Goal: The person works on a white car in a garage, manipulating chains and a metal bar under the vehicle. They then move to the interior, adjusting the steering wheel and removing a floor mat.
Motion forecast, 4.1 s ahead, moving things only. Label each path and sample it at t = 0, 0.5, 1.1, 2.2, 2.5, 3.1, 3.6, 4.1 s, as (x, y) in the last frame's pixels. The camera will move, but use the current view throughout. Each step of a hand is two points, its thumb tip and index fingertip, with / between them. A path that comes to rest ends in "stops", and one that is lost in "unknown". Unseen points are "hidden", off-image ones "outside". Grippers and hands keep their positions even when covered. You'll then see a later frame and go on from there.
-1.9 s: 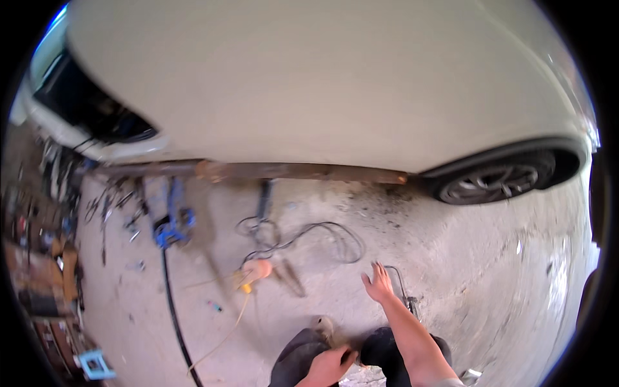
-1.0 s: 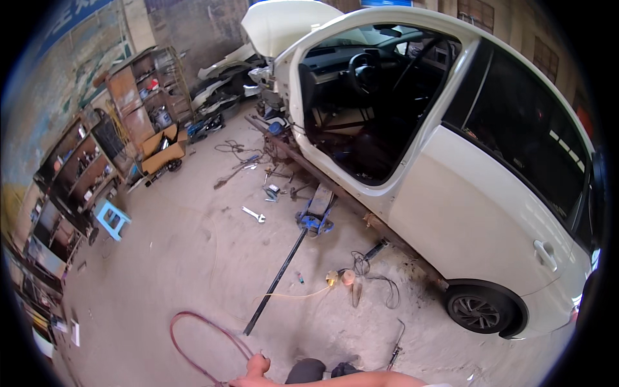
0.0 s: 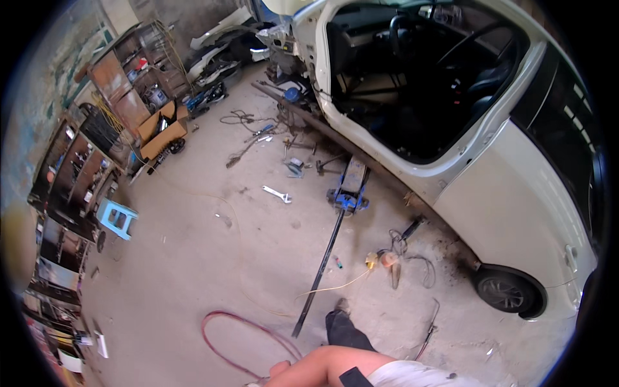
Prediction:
left hand: (289, 368)/(286, 369) (280, 325)/(276, 327) (274, 280)/(270, 282) (217, 214)/(215, 218) (222, 193)/(219, 198) (234, 159)/(232, 163) (219, 138)/(217, 141) (230, 128)/(228, 131)
right hand: outside outside/(231, 384) (202, 309)/(206, 307) (144, 217)/(150, 215) (153, 199)/(159, 197) (169, 118)/(173, 122) (169, 98)/(173, 102) (199, 105)/(204, 109)

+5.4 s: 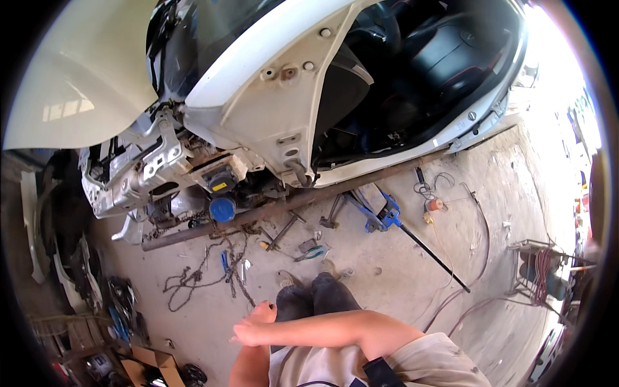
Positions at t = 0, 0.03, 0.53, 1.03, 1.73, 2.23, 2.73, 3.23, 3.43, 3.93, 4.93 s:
black wiring harness: (314, 176) (314, 176) (314, 176) (314, 176) (305, 157) (332, 139) (351, 162) (376, 195) (374, 194) (367, 217) (344, 243)
left hand: (274, 305)/(269, 305) (273, 304)/(269, 304) (279, 285)/(271, 283) (316, 251)/(308, 251) (303, 173)/(297, 164) (325, 152)/(326, 155) (349, 176)/(347, 181) (350, 237)/(341, 235) (351, 210)/(350, 213) (375, 214)/(374, 213) (343, 261)/(341, 263)
right hand: (239, 331)/(249, 323) (239, 327)/(249, 320) (247, 280)/(254, 284) (321, 236)/(321, 238) (402, 250)/(401, 255) (385, 237)/(384, 243) (368, 194)/(366, 203) (388, 157)/(375, 159) (387, 195)/(380, 201) (364, 271)/(356, 268) (367, 250)/(359, 225)

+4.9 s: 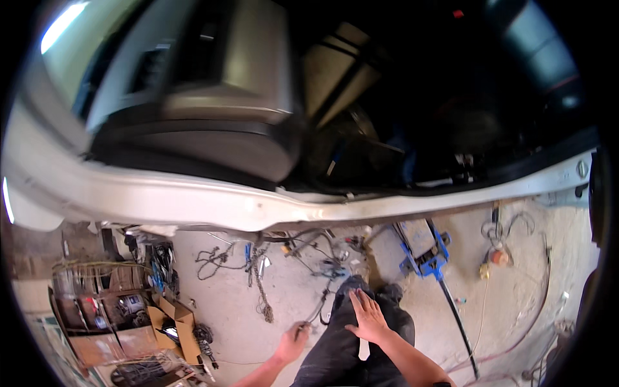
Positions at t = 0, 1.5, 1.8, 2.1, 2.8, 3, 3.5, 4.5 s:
black wiring harness: (311, 314) hidden hidden (59, 99) (109, 102) (104, 108) (47, 174) (85, 192)
left hand: (306, 330)/(308, 327) (21, 227)/(29, 239) (22, 130)/(34, 133) (66, 101)/(72, 103) (114, 121)/(112, 111) (107, 119)/(105, 108) (57, 166)/(57, 157) (90, 192)/(101, 202)

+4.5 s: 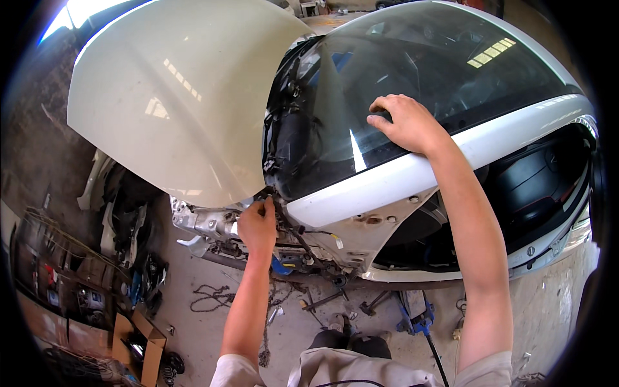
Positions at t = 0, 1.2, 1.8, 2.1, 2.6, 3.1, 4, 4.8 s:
black wiring harness: (268, 196) (280, 212) (280, 212) (280, 212) (280, 212) (280, 212) hidden hidden
left hand: (269, 199)/(267, 212) (264, 220)/(265, 201) (359, 384)/(351, 383) outside outside (373, 366)/(374, 366) (370, 294)/(369, 294) (387, 308)/(388, 307)
right hand: (375, 118)/(379, 110) (372, 105)/(377, 104) (415, 374)/(413, 366) (422, 378)/(420, 377) (437, 376)/(434, 380) (395, 271)/(395, 263) (395, 253)/(402, 252) (399, 252)/(406, 244)

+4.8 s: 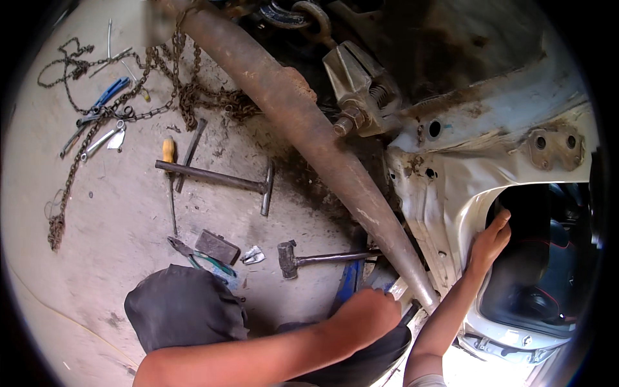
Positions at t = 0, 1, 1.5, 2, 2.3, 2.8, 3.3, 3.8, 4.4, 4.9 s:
right hand: (505, 209)/(499, 205) (516, 217)/(506, 208) (517, 218)/(505, 209) (515, 216)/(503, 209) (515, 216)/(505, 209) (515, 216)/(504, 211) (515, 218)/(503, 211) (518, 216)/(504, 208) (514, 215)/(497, 214) (490, 207)/(486, 209)

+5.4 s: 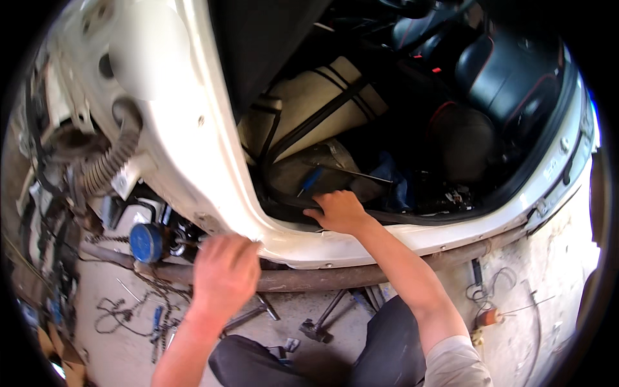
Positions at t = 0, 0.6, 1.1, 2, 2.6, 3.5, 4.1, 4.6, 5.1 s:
black rubber door seal: (334, 208) (420, 110) (538, 123) (506, 158) (511, 176) (500, 139) (496, 134) (514, 124) outside
left hand: (250, 258)/(255, 249) (221, 117)/(213, 97) (210, 119)/(201, 114) (199, 124)/(186, 123) (199, 122)/(187, 121) (192, 120)/(184, 124) (189, 129)/(180, 127) (210, 130)/(195, 132) (209, 135)/(186, 140)
right hand: (308, 212)/(320, 206) (415, 99)/(403, 118) (555, 117)/(545, 116) (509, 146)/(518, 153) (507, 168)/(509, 170) (507, 123)/(516, 118) (491, 132)/(492, 131) (487, 111)/(497, 101) (419, 23)/(443, 4)

